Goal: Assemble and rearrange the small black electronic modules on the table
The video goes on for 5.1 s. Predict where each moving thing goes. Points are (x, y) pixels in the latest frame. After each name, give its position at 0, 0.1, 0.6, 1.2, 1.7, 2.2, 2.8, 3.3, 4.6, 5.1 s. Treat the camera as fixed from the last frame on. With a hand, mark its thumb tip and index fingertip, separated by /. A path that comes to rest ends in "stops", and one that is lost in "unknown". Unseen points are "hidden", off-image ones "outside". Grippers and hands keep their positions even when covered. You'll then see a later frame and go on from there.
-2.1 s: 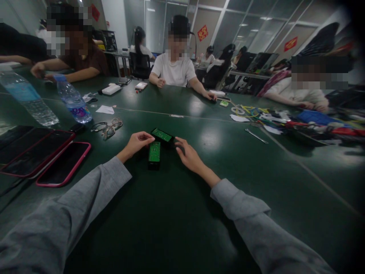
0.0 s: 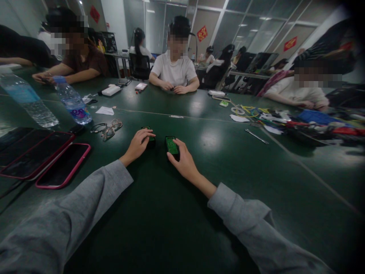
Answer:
black module casing: (172, 148) (172, 146) (173, 145) (180, 142) (174, 143) (172, 143) (189, 137) (189, 136) (196, 137) (196, 137)
green circuit board with small screen: (172, 146) (173, 143) (174, 141) (176, 145) hidden hidden (175, 144) (175, 144) (182, 140) (183, 139)
left hand: (148, 137)/(155, 136) (148, 137)/(155, 136) (149, 137)/(154, 136) (149, 137)/(154, 136) (149, 137)/(154, 136) (149, 137)/(154, 136) (149, 137)/(154, 136) (149, 137)/(154, 136) (143, 134)/(147, 129) (144, 134)/(143, 127)
right hand: (168, 154)/(173, 140) (172, 151)/(175, 140) (175, 153)/(177, 138) (180, 147)/(187, 135) (175, 153)/(175, 138) (175, 152)/(173, 141) (193, 141)/(194, 134) (185, 145)/(183, 136) stops

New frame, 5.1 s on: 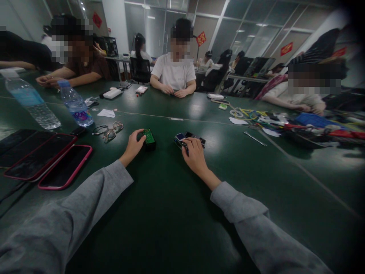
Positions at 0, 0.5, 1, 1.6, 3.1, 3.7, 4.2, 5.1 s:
black module with green circuit board: (149, 139) (152, 142) (154, 144) (152, 144) stops
left hand: (144, 136)/(144, 130) (147, 138)/(147, 133) (149, 138)/(149, 135) (145, 139)/(148, 134) (149, 138)/(150, 136) stops

